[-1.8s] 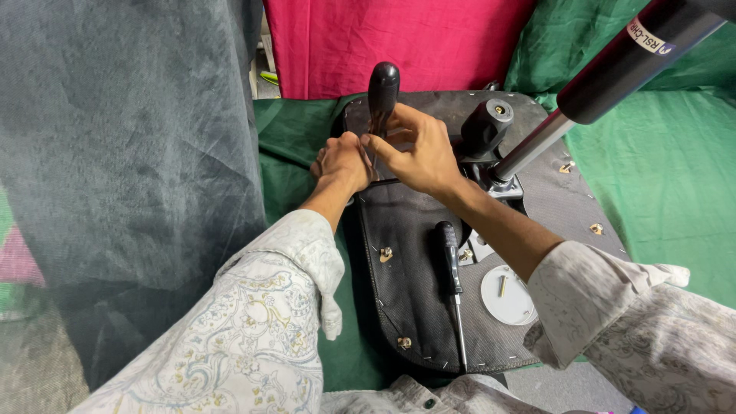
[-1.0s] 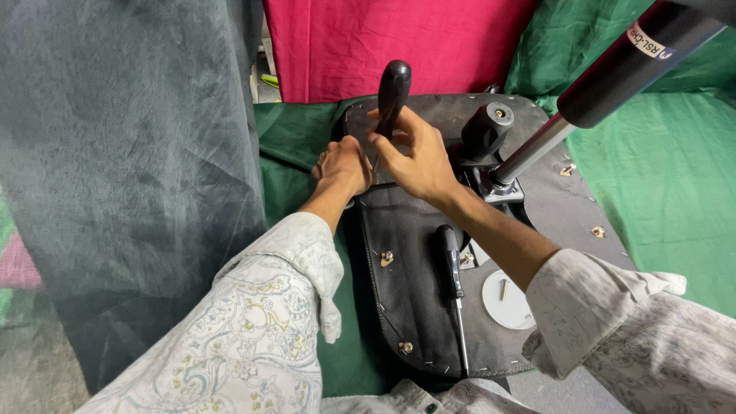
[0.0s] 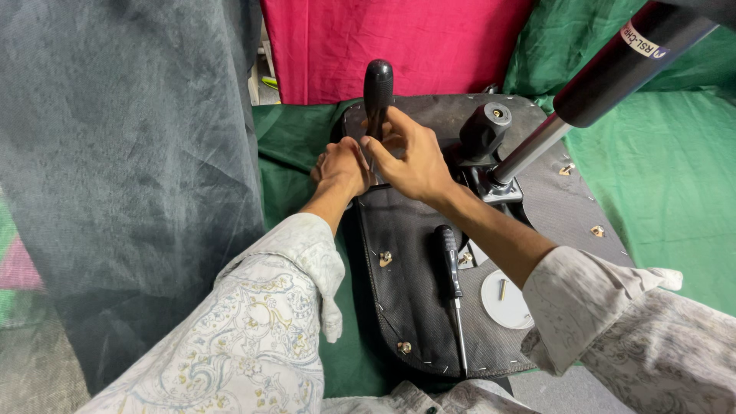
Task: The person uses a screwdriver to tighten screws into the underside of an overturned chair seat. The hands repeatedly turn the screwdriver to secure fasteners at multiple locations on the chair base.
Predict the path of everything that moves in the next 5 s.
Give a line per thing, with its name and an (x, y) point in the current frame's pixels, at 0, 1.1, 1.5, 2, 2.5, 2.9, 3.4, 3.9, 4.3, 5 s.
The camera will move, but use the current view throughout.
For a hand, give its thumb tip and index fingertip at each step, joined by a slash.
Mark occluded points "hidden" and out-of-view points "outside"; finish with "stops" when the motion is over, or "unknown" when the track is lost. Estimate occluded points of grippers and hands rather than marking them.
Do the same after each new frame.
large black-handled screwdriver: (376, 106) (372, 109) (384, 109) (390, 107) (391, 109) (383, 110) (389, 106) (389, 108) (392, 113) (400, 99)
left hand: (374, 171)/(359, 159) (366, 165)/(357, 152) (366, 158)/(357, 149) (366, 167)/(358, 155) (369, 171)/(359, 158) (368, 159)/(362, 155) (366, 160)/(363, 159) (366, 167)/(364, 163) (368, 168)/(362, 155) (370, 176)/(363, 167)
right hand: (365, 141)/(372, 128) (361, 141)/(386, 136) (361, 138)/(395, 131) (371, 130)/(374, 120) (363, 133)/(389, 131) (361, 140)/(372, 122) (375, 135)/(374, 126) (370, 139)/(380, 133) (357, 138)/(384, 134) (383, 134)/(387, 120)

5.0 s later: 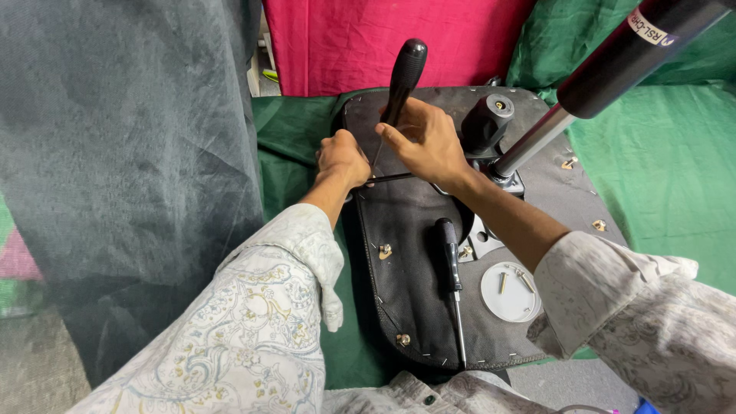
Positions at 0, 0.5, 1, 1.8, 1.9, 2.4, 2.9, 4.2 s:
large black-handled screwdriver: (398, 94) (389, 95) (390, 90) (385, 103) (382, 104) (387, 100) (377, 95) (399, 106)
left hand: (368, 173)/(362, 164) (369, 160)/(354, 146) (364, 159)/(355, 153) (374, 175)/(351, 151) (370, 166)/(348, 145) (368, 170)/(356, 154) (373, 175)/(354, 148) (364, 164)/(358, 157)
right hand: (381, 129)/(385, 115) (370, 133)/(395, 134) (369, 125)/(384, 118) (354, 129)/(378, 123) (352, 133)/(378, 124) (367, 125)/(371, 119) (356, 129)/(367, 113) (376, 137)/(376, 132)

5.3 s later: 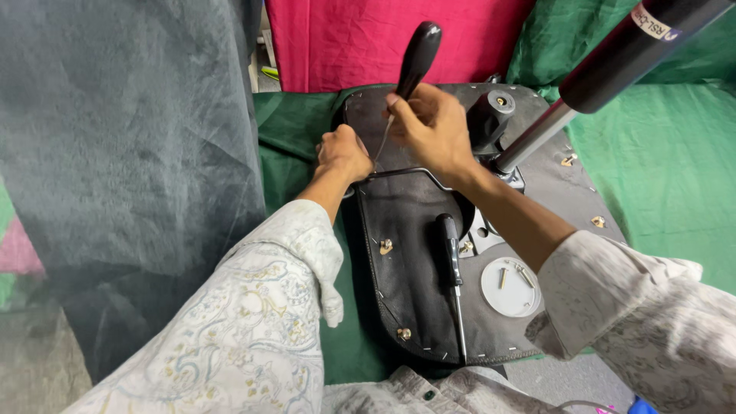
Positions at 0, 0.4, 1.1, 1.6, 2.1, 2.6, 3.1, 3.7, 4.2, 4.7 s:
large black-handled screwdriver: (409, 78) (440, 93) (419, 144) (408, 152) (403, 151) (396, 159) (399, 152) (398, 151) (401, 149) (410, 148)
small metal screw: (386, 245) (386, 245) (378, 221) stops
left hand: (364, 159)/(360, 151) (380, 134)/(383, 124) (380, 225)/(375, 211) (374, 229)/(369, 220) (374, 228)/(369, 218) (378, 229)/(373, 218) (380, 230)/(371, 221) (382, 227)/(372, 221) stops
right hand: (391, 98)/(389, 105) (420, 111)/(416, 106) (399, 167)/(401, 165) (393, 176)/(391, 169) (390, 177)/(386, 168) (384, 188)/(388, 176) (378, 182)/(387, 166) (379, 177)/(379, 161) (380, 174)/(388, 168) (389, 182)/(392, 161)

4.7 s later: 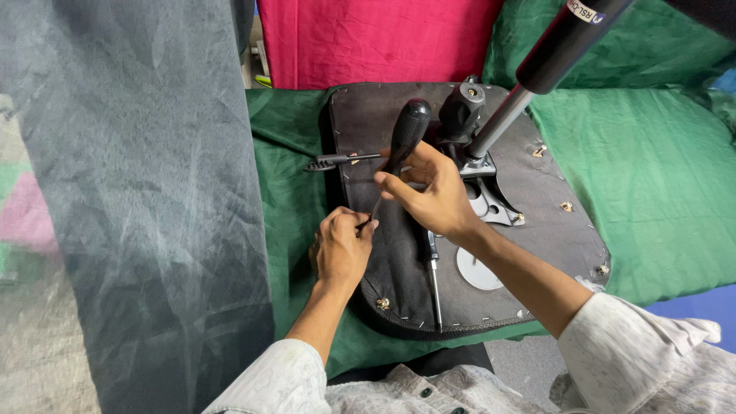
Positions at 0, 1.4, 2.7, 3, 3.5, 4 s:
large black-handled screwdriver: (403, 145) (399, 164) (407, 164) (397, 173) (396, 172) (393, 156)
right hand: (381, 180)/(384, 159) (383, 198)/(382, 178) (386, 191)/(378, 175) (371, 201)/(381, 189) (361, 194)/(381, 180) (385, 193)/(375, 165)

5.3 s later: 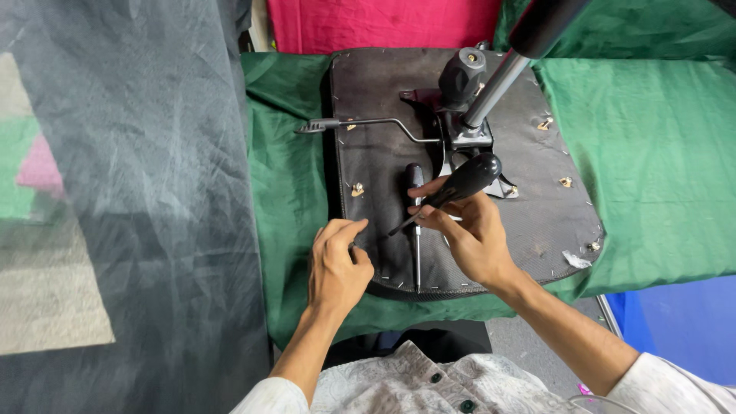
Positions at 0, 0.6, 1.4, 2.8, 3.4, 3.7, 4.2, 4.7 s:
large black-handled screwdriver: (451, 190) (420, 204) (426, 210) (408, 199) (404, 201) (407, 214) (408, 209) (401, 210)
small metal screw: hidden (360, 252) (365, 254) (368, 257) (372, 259) stops
left hand: (355, 246)/(362, 220) (367, 256)/(360, 244) (372, 257)/(368, 246) (376, 260)/(364, 254) (380, 263)/(369, 258) stops
right hand: (427, 210)/(422, 196) (399, 228)/(394, 207) (403, 237)/(406, 215) (381, 234)/(384, 221) (390, 240)/(385, 219) (383, 251)/(385, 232) (385, 245)/(384, 222) (377, 245)/(381, 231)

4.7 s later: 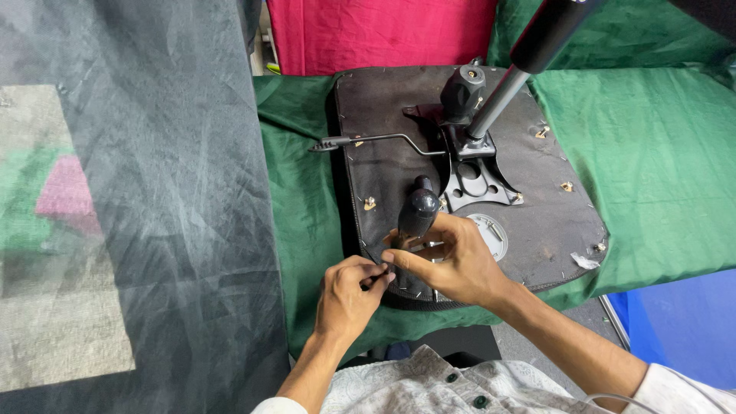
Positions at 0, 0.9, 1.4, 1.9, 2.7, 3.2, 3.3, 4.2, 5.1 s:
large black-handled screwdriver: (413, 222) (431, 242) (429, 230) (421, 233) (413, 237) (420, 250) (430, 237) (450, 204) (436, 213)
right hand: (391, 258)/(394, 243) (390, 267)/(399, 241) (406, 258)/(402, 249) (384, 259)/(413, 268) (394, 267)/(391, 250) (385, 266)/(417, 262) (388, 256)/(420, 256) (428, 225)/(421, 208) (410, 238)/(423, 217)

